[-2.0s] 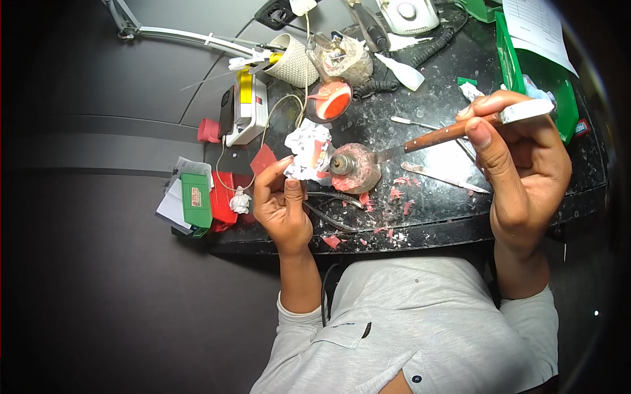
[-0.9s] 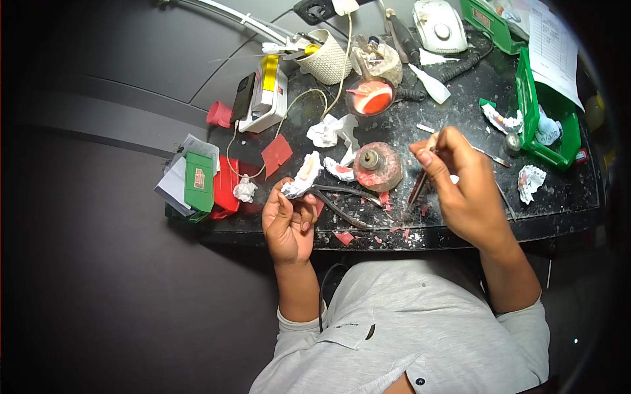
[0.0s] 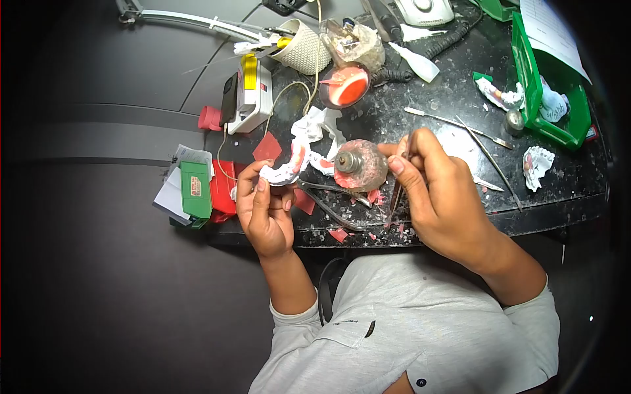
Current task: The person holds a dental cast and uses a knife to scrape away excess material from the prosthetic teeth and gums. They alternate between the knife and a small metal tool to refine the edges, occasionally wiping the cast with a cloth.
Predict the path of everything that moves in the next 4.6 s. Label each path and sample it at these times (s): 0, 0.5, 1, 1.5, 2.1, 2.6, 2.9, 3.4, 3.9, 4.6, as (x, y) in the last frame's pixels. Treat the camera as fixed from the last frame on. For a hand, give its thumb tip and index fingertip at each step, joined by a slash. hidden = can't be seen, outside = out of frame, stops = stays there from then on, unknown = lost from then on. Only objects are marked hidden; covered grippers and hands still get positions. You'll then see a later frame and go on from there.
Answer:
white dental cast with pink wax and teeth: (290, 167) (311, 153) (316, 160) (294, 177) (289, 185) (296, 179) (306, 163) (320, 144) (322, 147) (296, 165)
wooden-handled wax knife: (399, 177) (408, 170) (407, 171) (410, 173) (414, 175) stops
left hand: (257, 176)/(261, 157) (280, 166)/(277, 146) (281, 175)/(278, 154) (266, 186)/(275, 170) (260, 198)/(274, 182) (260, 190)/(277, 176) (269, 164)/(282, 155) (294, 152)/(296, 137) (302, 159)/(297, 144) (262, 177)/(276, 165)
right hand: (396, 158)/(403, 162) (414, 163)/(420, 160) (413, 165)/(421, 161) (411, 164)/(419, 154) (410, 160)/(417, 157) (410, 158)/(416, 156) (411, 158)/(417, 156) (410, 162)/(421, 159) (409, 164)/(420, 159) (408, 162)/(416, 159)

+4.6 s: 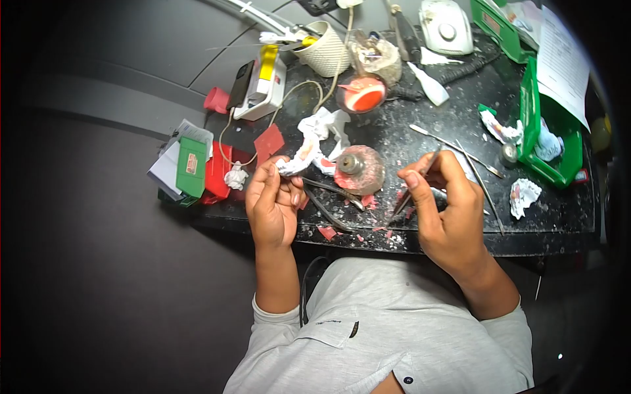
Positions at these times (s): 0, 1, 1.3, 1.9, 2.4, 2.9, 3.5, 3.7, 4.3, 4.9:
white dental cast with pink wax and teeth: (301, 159) (325, 242) (333, 228) (301, 201) (294, 147) (320, 147) (329, 148) (321, 150) (285, 229) (313, 231)
wooden-handled wax knife: (414, 187) (407, 169) stops
left hand: (267, 164)/(282, 155) (277, 224)/(308, 227) (290, 210)/(324, 207) (268, 184)/(292, 176) (267, 127)/(278, 118) (297, 131)/(306, 120) (312, 136)/(320, 127) (299, 136)/(307, 124) (260, 207)/(273, 190) (266, 214)/(284, 192)
right hand: (410, 172)/(417, 171) (364, 242)/(363, 193) (357, 231)/(358, 216) (354, 244)/(366, 225) (401, 206)/(414, 192) (404, 206)/(417, 194) (401, 208)/(416, 194) (402, 207)/(417, 195) (406, 189)/(408, 186) (404, 187)/(406, 186)

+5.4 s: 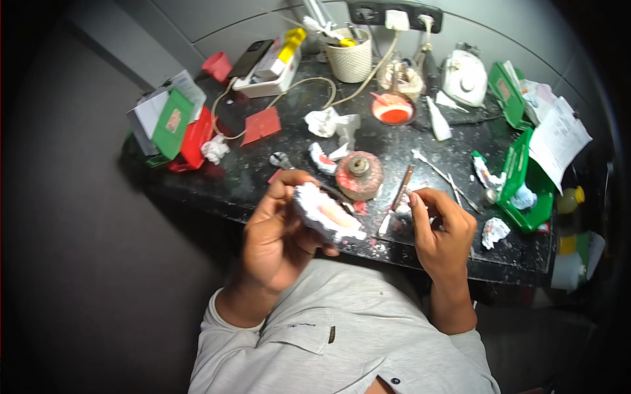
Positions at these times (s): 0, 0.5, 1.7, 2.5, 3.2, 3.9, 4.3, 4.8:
white dental cast with pink wax and teeth: (328, 214) (283, 230) (278, 230) (289, 185) (289, 197) (295, 208) stops
wooden-handled wax knife: (401, 189) (405, 189) (456, 139) (428, 144) (442, 145) (373, 197) (370, 200) (372, 202)
left hand: (292, 194)/(305, 170) (251, 191)/(277, 184) (253, 194)/(280, 180) (256, 175)/(280, 158) (266, 182)/(294, 166) (288, 191)/(306, 182) stops
right hand: (416, 195)/(418, 194) (399, 184)/(413, 168) (477, 134)/(476, 111) (438, 135)/(438, 125) (454, 145)/(457, 125) (374, 194)/(386, 167) (363, 203)/(374, 175) (365, 207)/(383, 160)

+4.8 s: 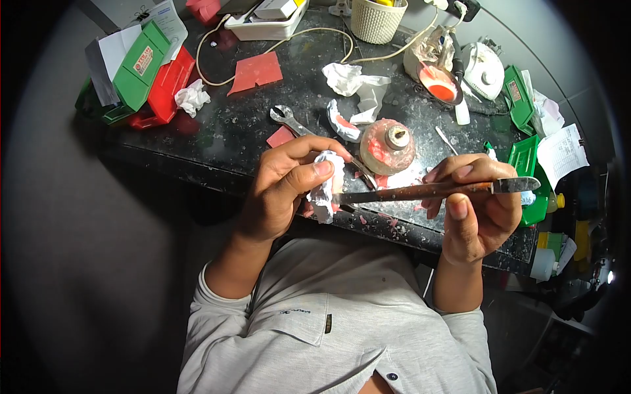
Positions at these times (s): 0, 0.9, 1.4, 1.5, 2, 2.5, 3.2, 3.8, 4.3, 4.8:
wooden-handled wax knife: (439, 190) (437, 190) (440, 203) (468, 174) (479, 139) (443, 206) (432, 206) (431, 205) (432, 200) (436, 194)
left hand: (323, 162)/(346, 153) (325, 163)/(347, 156) (313, 158)/(339, 151) (308, 155)/(337, 148) (302, 146)/(333, 144) (314, 161)/(341, 158) (314, 159)/(344, 157) (315, 166)/(348, 169) (323, 170)/(346, 169) (326, 169)/(347, 169)
right hand: (442, 197)/(475, 151) (438, 199)/(477, 149) (451, 206)/(485, 163) (489, 177)/(498, 151) (499, 140)/(502, 132) (452, 212)/(488, 174) (434, 208)/(484, 168) (459, 210)/(464, 176) (443, 204)/(465, 170) (434, 197)/(483, 151)

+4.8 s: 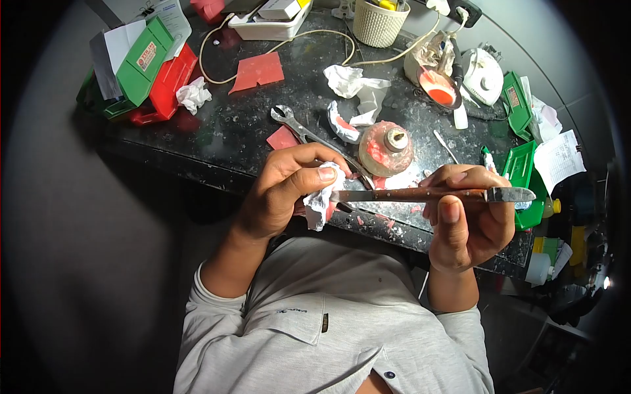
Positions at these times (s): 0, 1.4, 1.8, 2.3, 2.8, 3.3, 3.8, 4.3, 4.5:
white dental cast with pink wax and teeth: (324, 197) (320, 190) (333, 136) (383, 100) (409, 115) (409, 122) (330, 127) (356, 181) (372, 195)
wooden-handled wax knife: (434, 195) (489, 172) (500, 195) (497, 213) (497, 216) (495, 216) (492, 213) (485, 209) (481, 208)
left hand: (326, 168)/(347, 170) (309, 166)/(337, 161) (328, 126)/(325, 99) (393, 99)/(367, 52) (416, 125)/(397, 73) (417, 133)/(390, 73) (301, 95)/(329, 82) (324, 145)/(339, 115) (335, 171)/(354, 127)
right hand: (432, 198)/(481, 154) (516, 174)/(519, 163) (514, 198)/(522, 189) (494, 217)/(509, 206) (487, 221)/(508, 207) (486, 221)/(507, 207) (486, 219)/(507, 204) (485, 212)/(498, 203) (484, 211)/(496, 201)

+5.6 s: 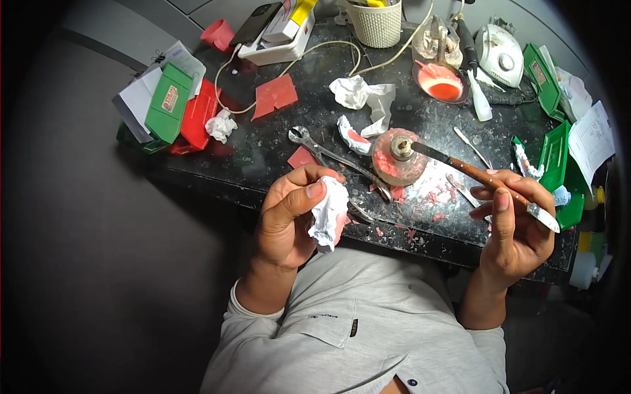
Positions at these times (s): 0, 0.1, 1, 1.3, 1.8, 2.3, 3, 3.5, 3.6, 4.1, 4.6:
white dental cast with pink wax and teeth: (329, 213) (329, 213) (331, 197) (331, 194) (333, 196) (332, 197) (331, 198) (331, 200) (332, 199) (328, 200) (324, 199)
wooden-handled wax knife: (486, 180) (484, 177) (485, 171) (484, 172) (431, 248) (423, 247) (425, 242) (431, 241) (426, 239) (423, 244) (433, 261)
left hand: (309, 176)/(332, 169) (313, 184)/(334, 174) (305, 166)/(334, 159) (303, 165)/(327, 155) (311, 188)/(317, 158) (314, 186)/(315, 158) (311, 184)/(316, 158) (308, 181)/(320, 158) (306, 180)/(321, 159) (303, 180)/(317, 158) (290, 178)/(318, 158)
right hand: (499, 191)/(515, 174) (500, 189)/(514, 171) (497, 185)/(516, 166) (495, 187)/(512, 165) (437, 263)/(465, 248) (422, 261)/(450, 247) (426, 257)/(452, 241) (436, 256)/(462, 234) (431, 252)/(457, 230) (427, 260)/(452, 242) (442, 272)/(467, 256)

